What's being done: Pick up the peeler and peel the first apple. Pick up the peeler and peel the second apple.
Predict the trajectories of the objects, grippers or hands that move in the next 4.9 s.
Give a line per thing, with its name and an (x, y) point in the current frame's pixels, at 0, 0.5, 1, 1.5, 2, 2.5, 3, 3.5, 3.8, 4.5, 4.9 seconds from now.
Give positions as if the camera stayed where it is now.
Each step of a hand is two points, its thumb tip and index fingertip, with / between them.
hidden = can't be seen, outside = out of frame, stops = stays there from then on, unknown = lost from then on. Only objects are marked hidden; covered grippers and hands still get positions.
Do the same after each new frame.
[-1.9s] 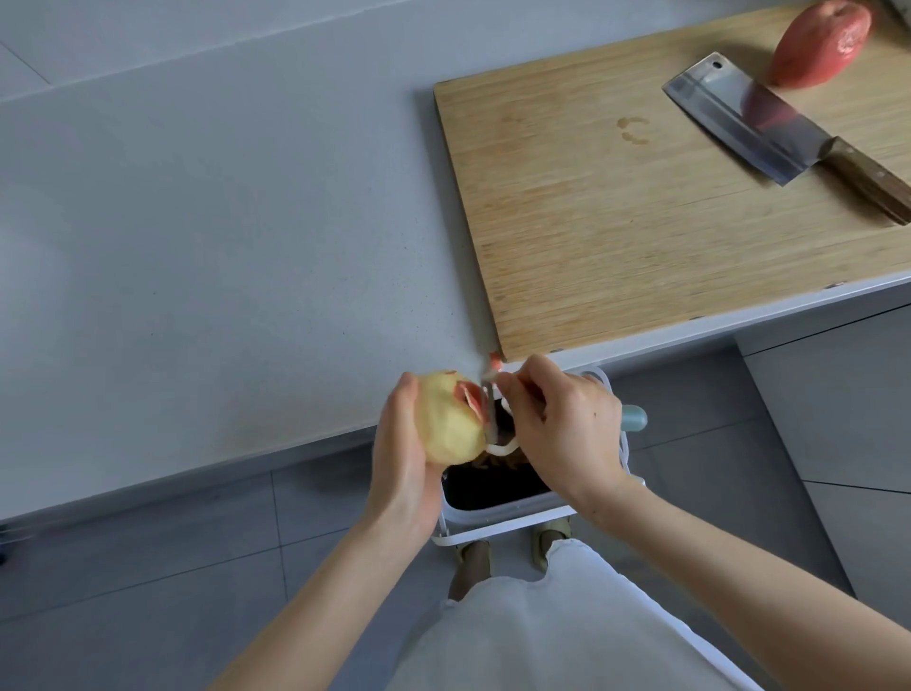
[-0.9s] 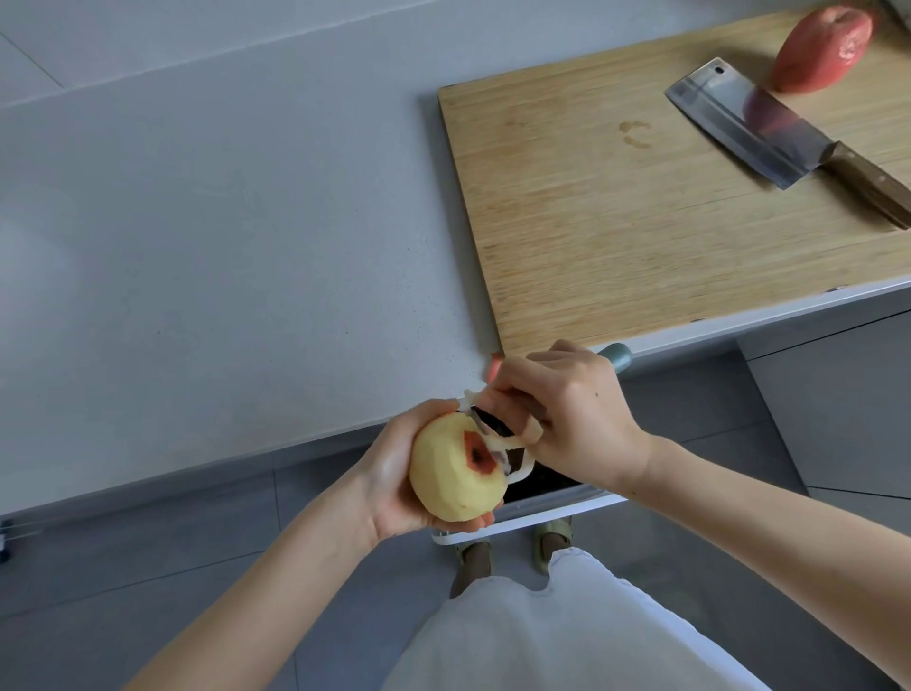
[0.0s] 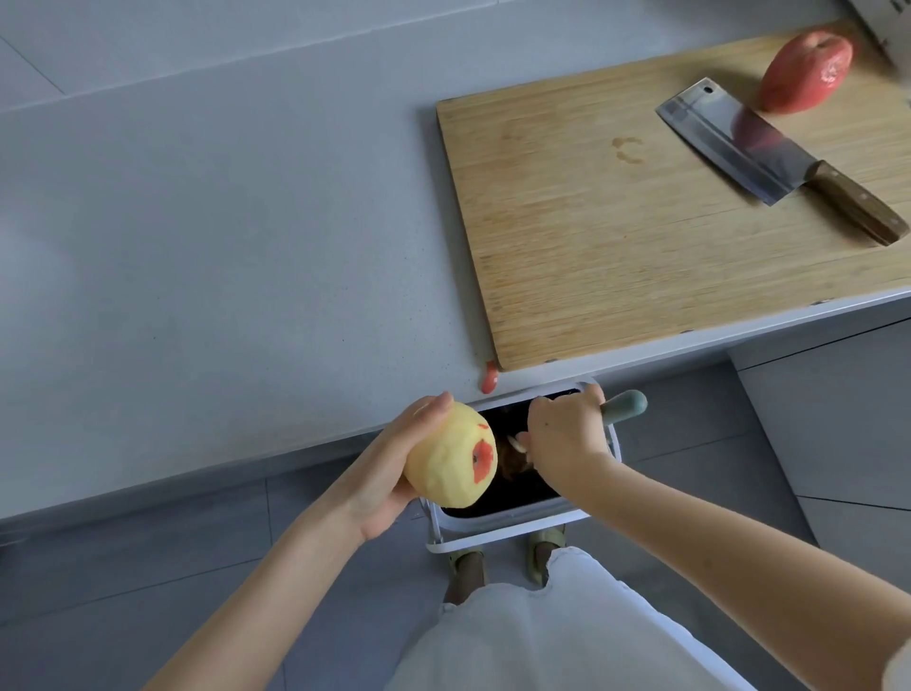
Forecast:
peeled yellow apple: (451, 456) (448, 453) (449, 450) (464, 382) (474, 292) (518, 251) (537, 235) (527, 237) stops
red apple: (806, 73) (806, 73) (806, 73) (806, 73) (806, 73) (806, 73) (806, 73) (806, 73) (820, 65) (805, 94) (618, 263)
white peeler with teal handle: (565, 429) (563, 418) (552, 411) (580, 450) (565, 439) (576, 419) (643, 333) (837, 194) (896, 146) (890, 162) (707, 254)
left hand: (457, 394)/(469, 410) (461, 409)/(472, 414) (450, 427)/(471, 412) (506, 431)/(473, 340) (505, 327)/(476, 250) (541, 284)/(518, 215) (571, 264)/(565, 191) (743, 100)/(720, 80) (828, 84)/(792, 34) (863, 26)/(812, 84) (640, 190)/(657, 275)
right hand: (534, 427)/(545, 413) (526, 374)/(518, 382) (505, 374)/(518, 395) (529, 408)/(546, 428) (538, 409)/(491, 385) (549, 384)/(515, 384) (617, 290)/(575, 292) (839, 160)/(811, 193) outside/(886, 139) (896, 112)/(851, 132) (692, 206)/(661, 214)

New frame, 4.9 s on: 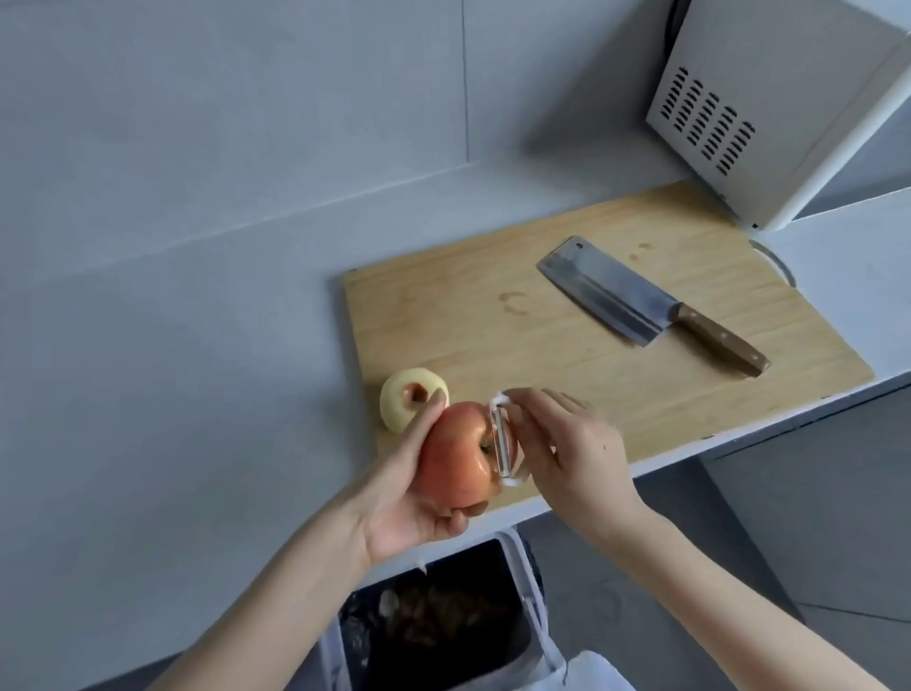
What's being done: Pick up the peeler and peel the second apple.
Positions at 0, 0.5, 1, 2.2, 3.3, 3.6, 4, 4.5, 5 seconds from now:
red apple: (461, 456) (347, 686) (327, 669) (337, 650) outside (313, 630) (322, 634) (337, 686) outside
white peeler with teal handle: (538, 445) (356, 585) (369, 600) (425, 680) (399, 600) (448, 612) (479, 667) (401, 608) (436, 619)
left hand: (460, 396)/(506, 459) (343, 605)/(386, 669) (316, 599)/(361, 644) outside/(344, 589) (314, 629)/(368, 654) (286, 577)/(340, 579) (298, 596)/(341, 588) outside/(365, 623) outside/(316, 629)
right hand: (513, 404)/(498, 403) (297, 600)/(311, 589) (318, 587)/(324, 587) (398, 630)/(385, 663) (347, 589)/(369, 601) (406, 577)/(393, 604) (400, 641)/(453, 690) (348, 591)/(365, 591) (391, 585)/(405, 594)

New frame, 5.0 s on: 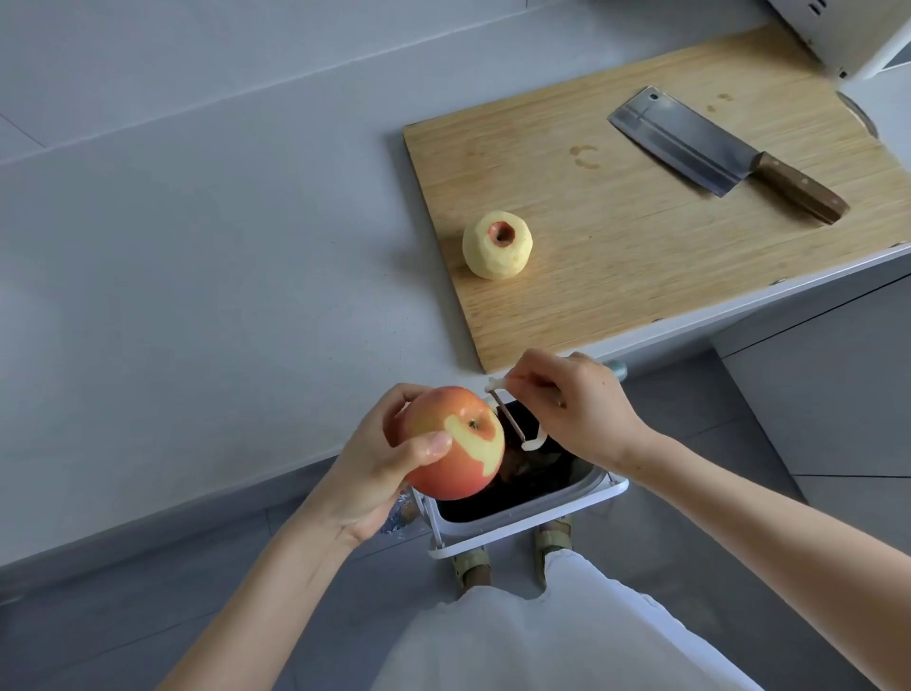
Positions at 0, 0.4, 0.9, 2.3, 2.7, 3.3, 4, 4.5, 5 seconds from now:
red apple: (451, 443) (465, 477) (444, 438) (451, 469) (445, 454) (453, 454) (462, 440) (456, 465) (458, 462)
white peeler with teal handle: (552, 402) (508, 390) (550, 416) (518, 411) (546, 418) (562, 471) (555, 438) (536, 427) (518, 430)
left hand: (458, 453)/(449, 406) (476, 471)/(485, 430) (450, 445)/(451, 401) (457, 420)/(497, 443) (446, 411)/(495, 431) (450, 419)/(471, 427) (471, 429)/(474, 418) (450, 443)/(472, 437) (461, 443)/(478, 434)
right hand: (511, 375)/(519, 388) (466, 384)/(464, 389) (501, 394)/(513, 410) (481, 386)/(482, 395) (526, 402)/(511, 404) (529, 445)/(502, 476) (513, 394)/(530, 417) (500, 403)/(506, 419) (501, 416)/(495, 427)

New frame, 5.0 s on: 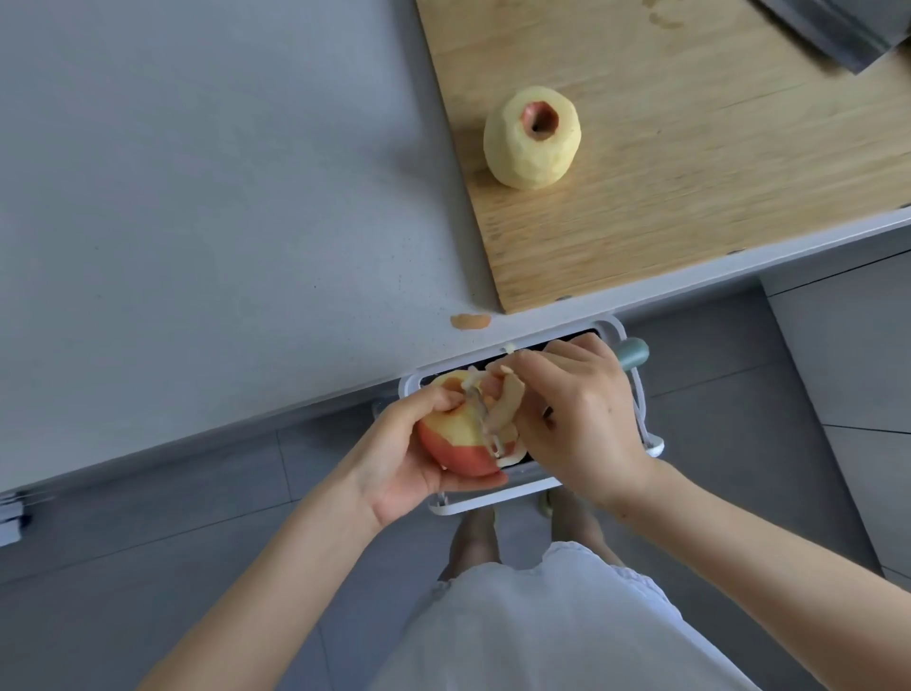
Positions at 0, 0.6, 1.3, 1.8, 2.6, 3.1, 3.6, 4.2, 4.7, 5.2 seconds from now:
red apple: (467, 426) (463, 440) (431, 398) (442, 406) (451, 430) (460, 409) (440, 415) (446, 396) (451, 407) (448, 423)
white peeler with teal handle: (545, 393) (536, 406) (593, 419) (617, 402) (583, 368) (538, 369) (572, 386) (551, 402) (566, 402) (563, 387)
left hand: (470, 406)/(492, 392) (460, 412)/(488, 402) (425, 374)/(451, 367) (450, 383)/(467, 371) (448, 417)/(481, 389) (463, 372)/(497, 382) (418, 405)/(464, 375) (444, 384)/(473, 367) (454, 384)/(482, 368) (436, 403)/(476, 391)
right hand: (525, 375)/(515, 387) (506, 388)/(511, 401) (554, 372)/(568, 420) (520, 373)/(586, 406) (519, 338)/(526, 354) (473, 333)/(482, 351) (515, 355)/(520, 377) (485, 367)/(474, 354) (515, 359)/(506, 331) (520, 344)/(520, 358)

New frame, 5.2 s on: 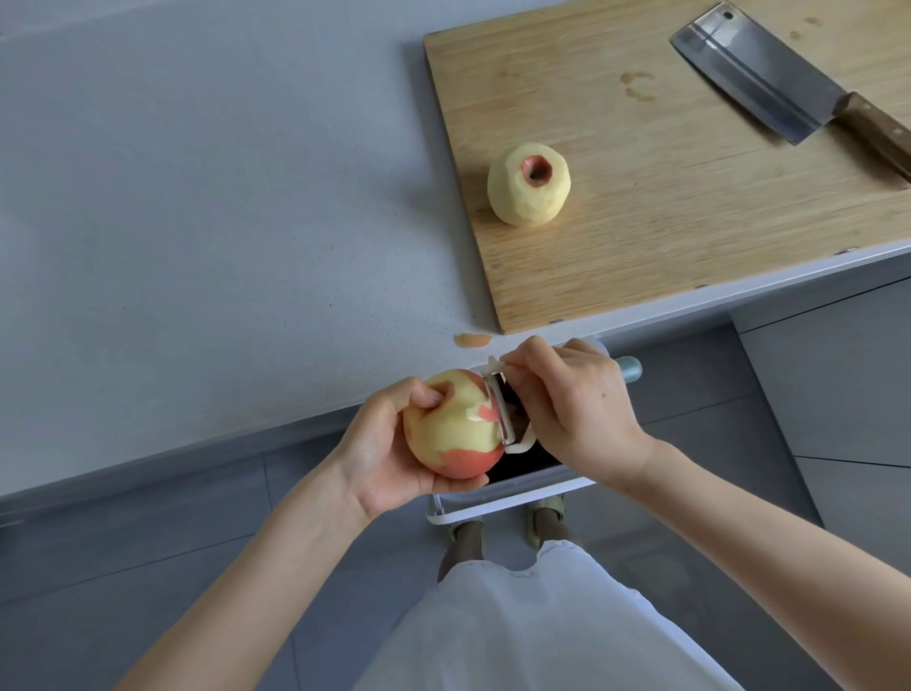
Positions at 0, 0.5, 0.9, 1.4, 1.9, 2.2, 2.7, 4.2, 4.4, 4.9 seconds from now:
red apple: (455, 423) (443, 400) (457, 410) (448, 424) (457, 426) (449, 431) (438, 400) (452, 396) (458, 400) (442, 382)
white peeler with teal handle: (557, 393) (565, 408) (537, 386) (559, 377) (525, 381) (542, 379) (576, 437) (574, 390) (557, 375) (568, 384)
left hand: (446, 405)/(481, 395) (423, 411)/(466, 379) (459, 397)/(473, 382) (457, 401)/(469, 392) (458, 378)/(484, 396) (460, 411)/(481, 403) (438, 390)/(463, 376) (441, 399)/(486, 365) (450, 395)/(484, 378) (433, 380)/(459, 360)
right hand: (520, 355)/(519, 368) (524, 378)/(536, 398) (492, 356)/(489, 367) (507, 348)/(504, 361) (483, 355)/(473, 362) (498, 354)/(488, 362) (519, 398)/(550, 437) (524, 354)/(522, 378) (509, 339)/(471, 348) (487, 390)/(542, 389)

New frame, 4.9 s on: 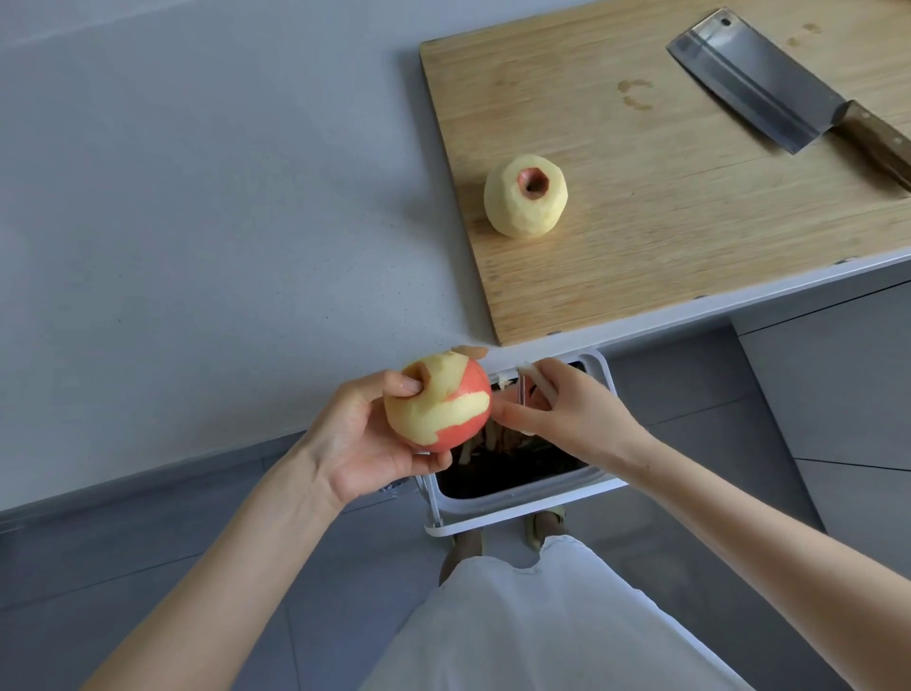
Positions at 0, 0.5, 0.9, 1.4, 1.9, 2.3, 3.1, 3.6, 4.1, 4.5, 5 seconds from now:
red apple: (438, 402) (455, 415) (444, 412) (430, 399) (429, 409) (446, 413) (438, 443) (434, 420) (441, 424) (441, 421) (453, 418)
white peeler with teal handle: (565, 400) (552, 378) (547, 369) (559, 400) (586, 388) (540, 378) (548, 410) (586, 422) (587, 412) (564, 437) (534, 398)
left hand: (429, 401)/(456, 378) (464, 391)/(483, 390) (445, 383)/(464, 382) (415, 381)/(448, 364) (415, 385)/(444, 383) (437, 393)/(471, 389) (422, 415)/(468, 422) (422, 397)/(445, 389) (442, 401)/(457, 395) (447, 398)/(459, 392) (450, 386)/(471, 386)
right hand: (484, 407)/(540, 405) (511, 353)/(515, 363) (509, 343)/(499, 354) (543, 392)/(520, 399) (488, 373)/(528, 376) (495, 353)/(477, 349) (511, 378)/(496, 383) (494, 394)/(557, 439) (528, 384)/(532, 419) (524, 402)/(535, 441) (490, 360)/(486, 374)

